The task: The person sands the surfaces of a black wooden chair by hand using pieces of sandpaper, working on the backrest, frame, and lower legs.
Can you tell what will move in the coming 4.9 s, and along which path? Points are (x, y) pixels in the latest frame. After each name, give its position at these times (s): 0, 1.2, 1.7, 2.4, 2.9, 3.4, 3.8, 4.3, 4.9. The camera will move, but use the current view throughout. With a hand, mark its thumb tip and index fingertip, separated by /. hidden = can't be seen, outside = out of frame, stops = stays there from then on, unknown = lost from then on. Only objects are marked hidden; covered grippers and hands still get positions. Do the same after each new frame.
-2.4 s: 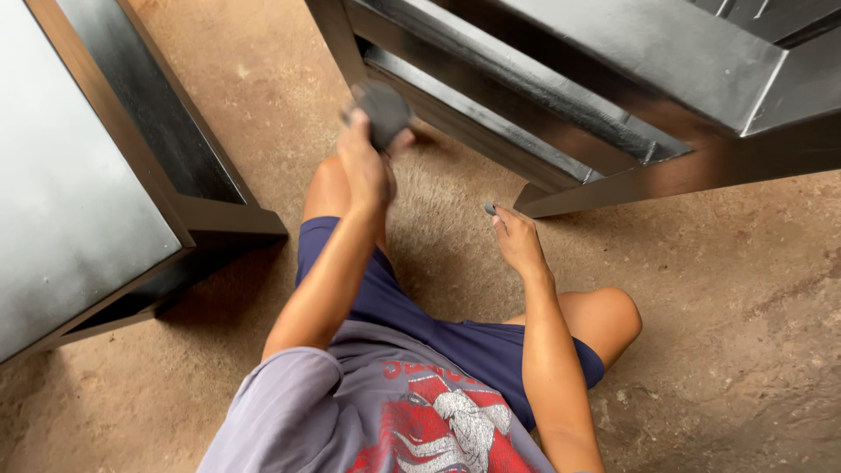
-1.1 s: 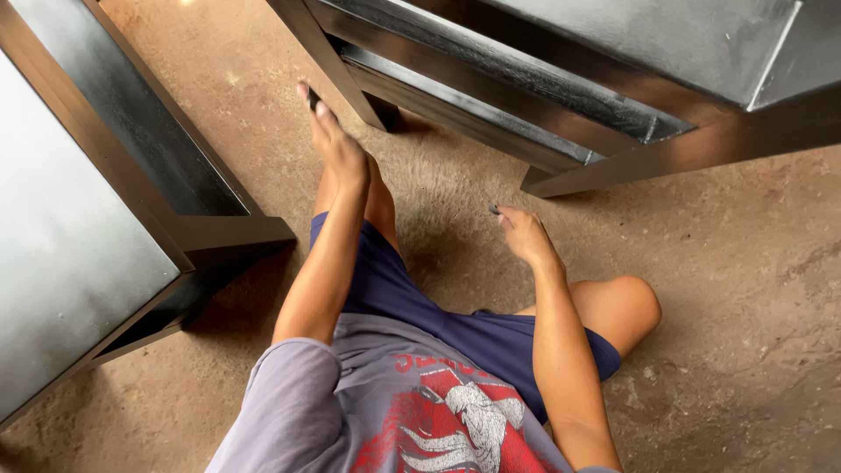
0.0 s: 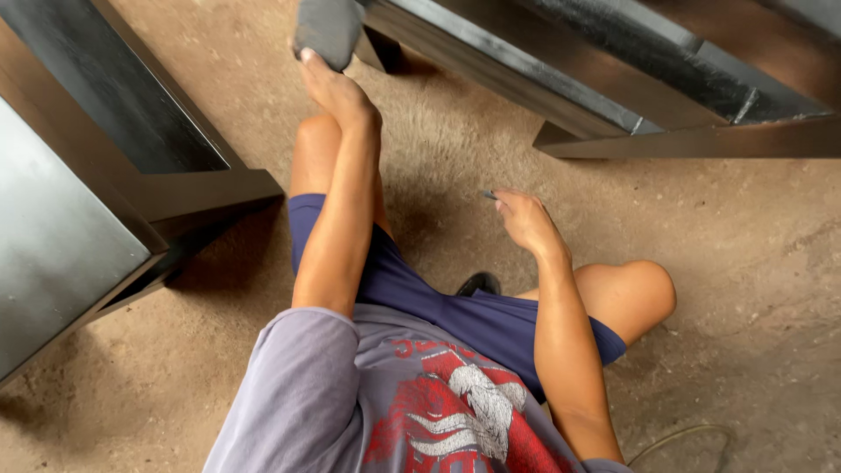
dark gray rounded sandpaper sheet: (327, 29) (476, 133) (521, 140) (573, 147) (558, 138) (545, 131) (409, 61) (371, 23) (322, 40)
folded gray sandpaper with yellow backing: (490, 194) (491, 196) (566, 206) (576, 211) (556, 205) (543, 198) (533, 185) (523, 190) (517, 180)
left hand: (306, 55)/(294, 40) (453, 137)/(470, 129) (567, 158)/(572, 138) (564, 152)/(569, 146) (569, 140)/(571, 144) (543, 134)/(545, 144) (378, 51)/(402, 42) (403, 38)/(371, 17) (318, 62)/(325, 41)
right hand: (497, 206)/(494, 192) (501, 207)/(493, 194) (570, 210)/(573, 212) (580, 213)/(583, 209) (560, 211)/(561, 206) (548, 205)/(550, 199) (538, 189)/(537, 179) (530, 198)/(529, 183) (522, 189)/(523, 177)

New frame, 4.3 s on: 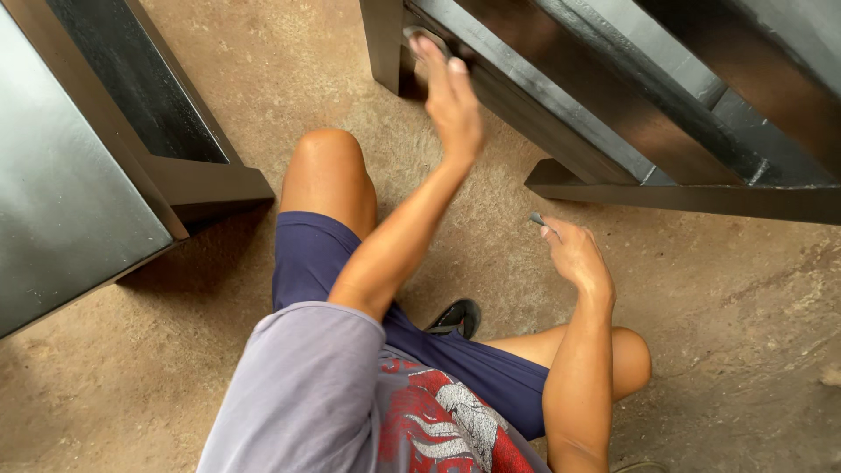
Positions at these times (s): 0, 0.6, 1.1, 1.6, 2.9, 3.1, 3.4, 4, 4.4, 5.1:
dark gray rounded sandpaper sheet: (426, 42) (384, 48) (516, 145) outside outside outside outside outside outside outside
folded gray sandpaper with yellow backing: (537, 219) (532, 210) (529, 204) (498, 177) (418, 75) (411, 88) (412, 90) (413, 95) (411, 78) (477, 112)
left hand: (456, 61)/(424, 37) (378, 67)/(384, 49) (506, 143)/(510, 121) (280, 4)/outside outside/(371, 31) outside/(378, 24) outside/(383, 28) outside/(378, 37) (349, 0)/(367, 34) outside/(384, 4)
right hand: (544, 227)/(542, 214) (536, 218)/(536, 207) (536, 217)/(535, 203) (498, 181)/(494, 175) (414, 78)/(417, 77) (395, 80)/(405, 75) (406, 61)/(408, 65) (398, 87)/(401, 90) (402, 82)/(399, 84) (493, 130)/(477, 95)

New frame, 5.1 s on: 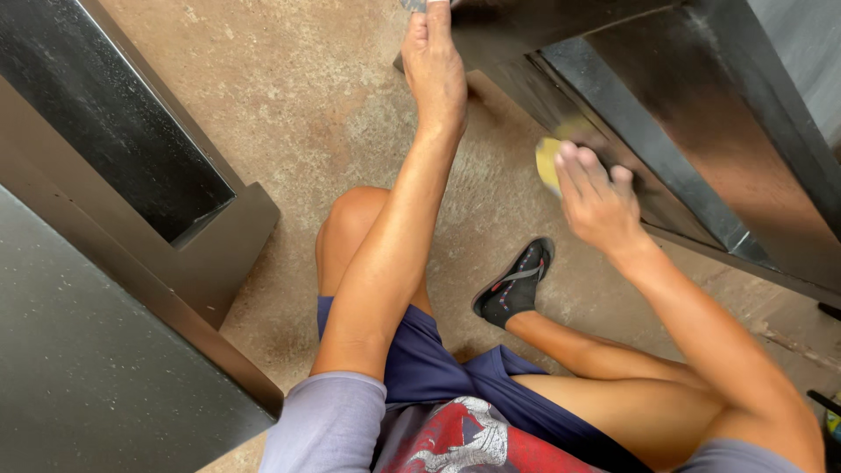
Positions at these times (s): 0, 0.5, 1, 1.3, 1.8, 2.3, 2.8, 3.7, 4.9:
dark gray rounded sandpaper sheet: (414, 5) (416, 1) (408, 10) outside outside outside outside outside outside
folded gray sandpaper with yellow backing: (553, 164) (494, 70) (542, 143) (526, 124) (639, 231) (569, 114) (562, 81) (807, 21) (678, 45)
left hand: outside/(458, 26) (437, 3)/(459, 19) (429, 14)/(453, 22) (416, 7)/(434, 1) (408, 1)/outside outside outside/(443, 21) (478, 4)/outside outside
right hand: (568, 184)/(558, 148) (480, 96)/(466, 61) (542, 161)/(534, 133) (539, 148)/(527, 123) (610, 219)/(657, 230) (525, 128)/(559, 96) (572, 94)/(576, 57) (821, 5)/outside (637, 78)/outside

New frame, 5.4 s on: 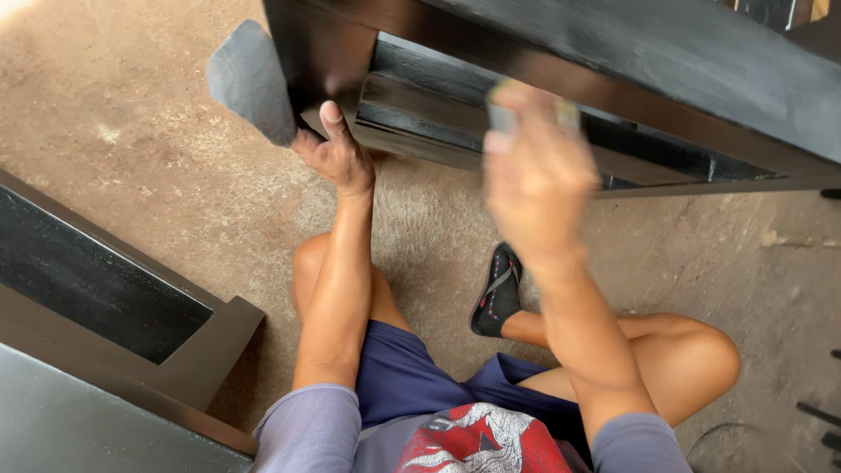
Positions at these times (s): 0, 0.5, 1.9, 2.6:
dark gray rounded sandpaper sheet: (252, 81) (248, 80) (411, 165) hidden
folded gray sandpaper with yellow backing: (530, 112) (481, 111) (529, 281) (460, 240)
left hand: (330, 108)/(279, 95) (322, 103)/(280, 99) (428, 166)/(413, 136) (448, 90)/(444, 83)
right hand: (499, 133)/(513, 103) (462, 129)/(468, 103) (538, 288)/(538, 285) (459, 249)/(463, 252)

